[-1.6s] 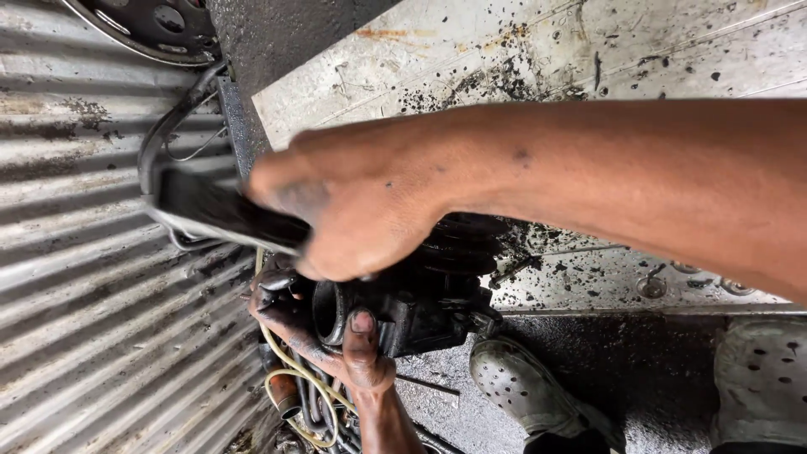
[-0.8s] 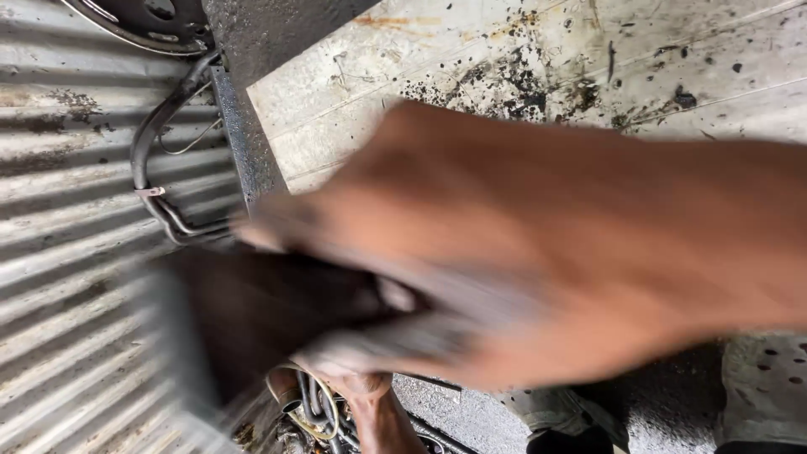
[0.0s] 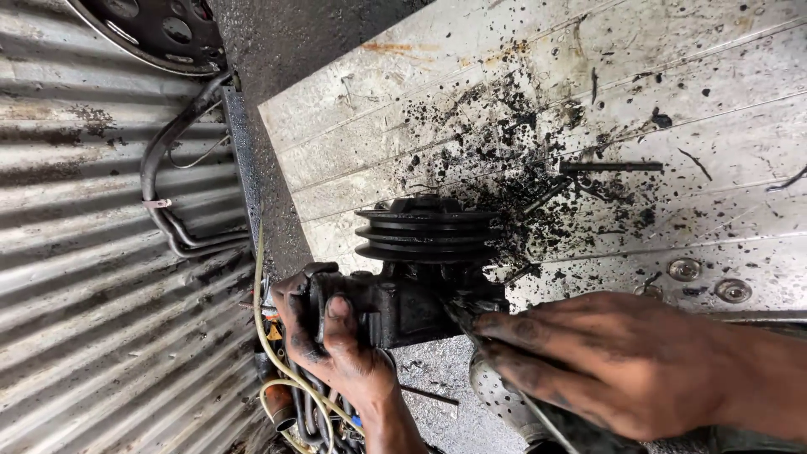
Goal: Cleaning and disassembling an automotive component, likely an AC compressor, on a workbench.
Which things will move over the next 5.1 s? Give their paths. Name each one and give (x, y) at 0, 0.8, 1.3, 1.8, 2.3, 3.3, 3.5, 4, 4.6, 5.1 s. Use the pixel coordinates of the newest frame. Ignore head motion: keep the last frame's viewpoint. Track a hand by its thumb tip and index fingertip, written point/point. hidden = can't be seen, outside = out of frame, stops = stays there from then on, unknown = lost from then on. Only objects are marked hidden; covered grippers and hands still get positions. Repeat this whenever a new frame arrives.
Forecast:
flat metal scraper: (511, 385) (474, 331) (490, 358) (496, 355) (601, 341) (567, 345) (567, 337) (575, 348) (578, 339) (554, 366)
left hand: (335, 299)/(328, 279) (331, 303)/(327, 280) (325, 310)/(300, 277) (335, 304)/(332, 288) (328, 309)/(330, 282) (341, 312)/(325, 284) (342, 313)/(322, 280) (345, 313)/(317, 282) (345, 319)/(326, 285) (342, 317)/(325, 285)
right hand: (543, 406)/(517, 367) (526, 432)/(496, 359) (529, 370)/(495, 339) (519, 373)/(490, 338) (593, 364)/(563, 318) (559, 332)/(511, 311) (562, 340)/(501, 308) (585, 401)/(511, 309) (567, 353)/(507, 318) (547, 363)/(490, 319)

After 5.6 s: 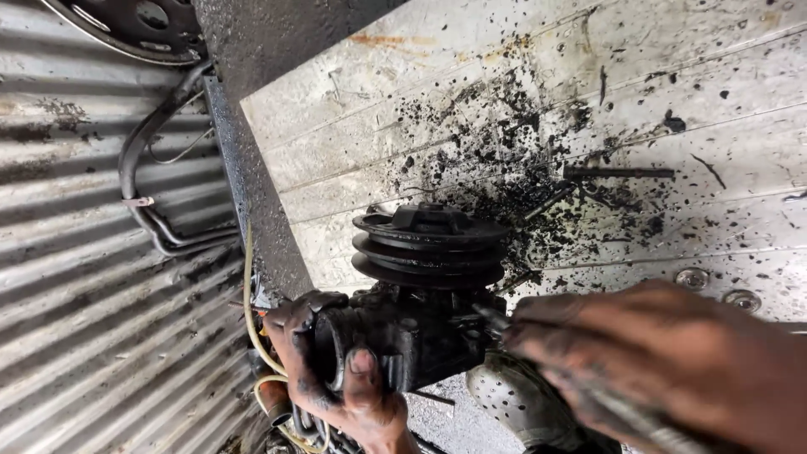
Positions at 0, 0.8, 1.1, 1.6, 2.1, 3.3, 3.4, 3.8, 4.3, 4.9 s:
flat metal scraper: (586, 388) (547, 357) (548, 367) (538, 367) (576, 402) (624, 370) (610, 356) (600, 380) (587, 412) (523, 393)
left hand: (357, 340)/(315, 294) (365, 336)/(324, 294) (367, 340)/(338, 299) (379, 345)/(347, 304) (372, 349)/(330, 304) (365, 344)/(336, 303) (365, 340)/(334, 302) (362, 345)/(336, 303) (362, 345)/(328, 304) (366, 346)/(328, 307)
right hand: (575, 397)/(541, 348) outside/(564, 411) outside/(571, 411) outside/(538, 398) (594, 432)/(534, 384) (602, 395)/(529, 350) (604, 386)/(533, 340) (595, 392)/(530, 356) (600, 443)/(519, 381) outside/(541, 409)

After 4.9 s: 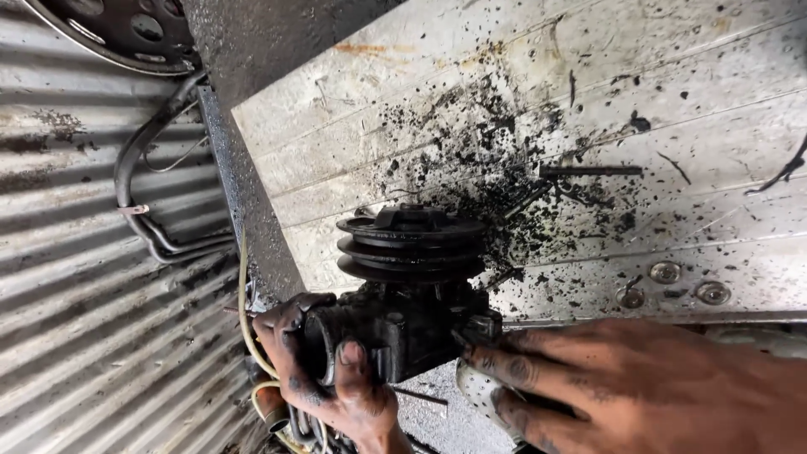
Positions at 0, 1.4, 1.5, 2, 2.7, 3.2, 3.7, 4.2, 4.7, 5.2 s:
greasy black pump housing with pulley: (398, 296) (410, 309) (409, 312) (418, 314) (454, 313) (406, 315) (417, 300) (420, 294) (423, 292) (410, 306)
flat metal scraper: (504, 385) (590, 393) (583, 388) (566, 387) (595, 368) (656, 315) (619, 321) (674, 322) (658, 335) (589, 347)
left hand: (351, 341)/(317, 306) (402, 373)/(348, 318) (410, 380)/(356, 325) (447, 386)/(385, 346) (542, 410)/(518, 381) (466, 348)/(342, 320) (501, 342)/(372, 306) (516, 354)/(383, 296) (520, 357)/(388, 295) (501, 352)/(371, 306)
right hand: outside/(521, 399) (585, 419)/(535, 365) (580, 414)/(543, 362) (582, 434)/(548, 398) (651, 399)/(600, 373) (682, 331)/(658, 317) (665, 340)/(609, 310) (692, 336)/(649, 300) (717, 325)/(672, 281) (614, 361)/(569, 332)

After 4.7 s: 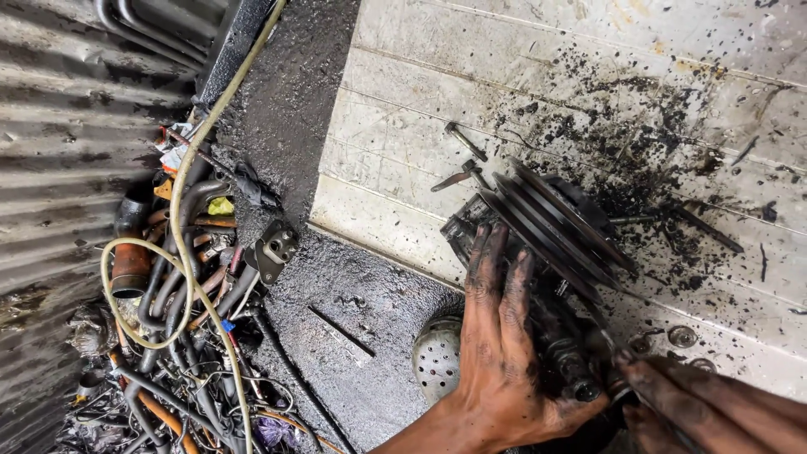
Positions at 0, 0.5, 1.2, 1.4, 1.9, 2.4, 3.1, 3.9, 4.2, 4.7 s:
flat metal scraper: (649, 397) (642, 396) (641, 403) (641, 411) (632, 397) (653, 391) (701, 367) (703, 365) (709, 365) (649, 362)
left hand: (615, 388)/(517, 260) (612, 379)/(512, 265) (605, 383)/(511, 263) (606, 383)/(511, 262) (611, 382)/(509, 265) (614, 385)/(507, 265) (600, 395)/(510, 251) (575, 400)/(474, 256) (566, 385)/(472, 252) (584, 396)/(483, 267)
right hand: (708, 413)/(695, 365) (662, 418)/(628, 376) (648, 444)/(617, 385) (642, 441)/(615, 375) (647, 409)/(622, 356) (657, 378)/(632, 349) (657, 334)/(645, 318) (696, 360)/(671, 334) (684, 376)/(654, 334) (635, 345)/(611, 302)

